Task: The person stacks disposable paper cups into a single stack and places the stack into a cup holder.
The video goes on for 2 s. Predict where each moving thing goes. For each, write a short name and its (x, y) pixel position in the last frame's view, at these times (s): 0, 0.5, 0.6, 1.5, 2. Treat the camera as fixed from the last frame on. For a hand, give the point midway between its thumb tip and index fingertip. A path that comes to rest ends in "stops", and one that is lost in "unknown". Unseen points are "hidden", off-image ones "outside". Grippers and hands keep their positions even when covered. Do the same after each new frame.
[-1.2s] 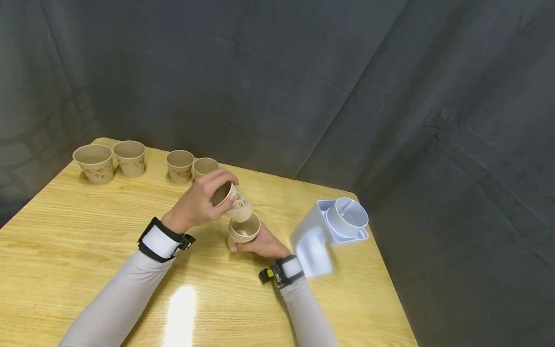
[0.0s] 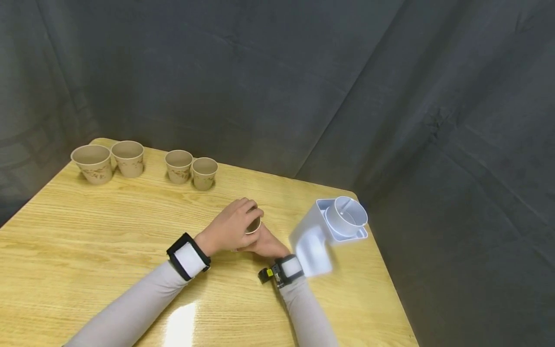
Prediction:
left hand: (262, 225) (263, 227) (263, 228) (259, 215) (223, 177)

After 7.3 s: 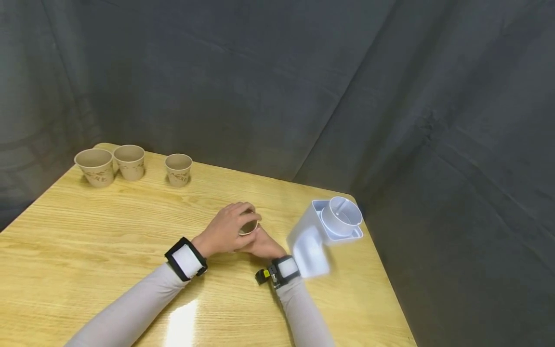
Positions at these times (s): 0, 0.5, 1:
left hand: (261, 227) (239, 202) (219, 200)

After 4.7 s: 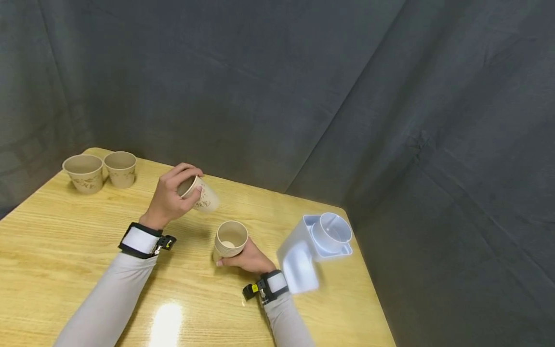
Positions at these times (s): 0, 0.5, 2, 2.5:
brown paper cup: (199, 194) (218, 208) (238, 240) (237, 240)
left hand: (200, 182) (224, 199) (252, 242) (252, 241)

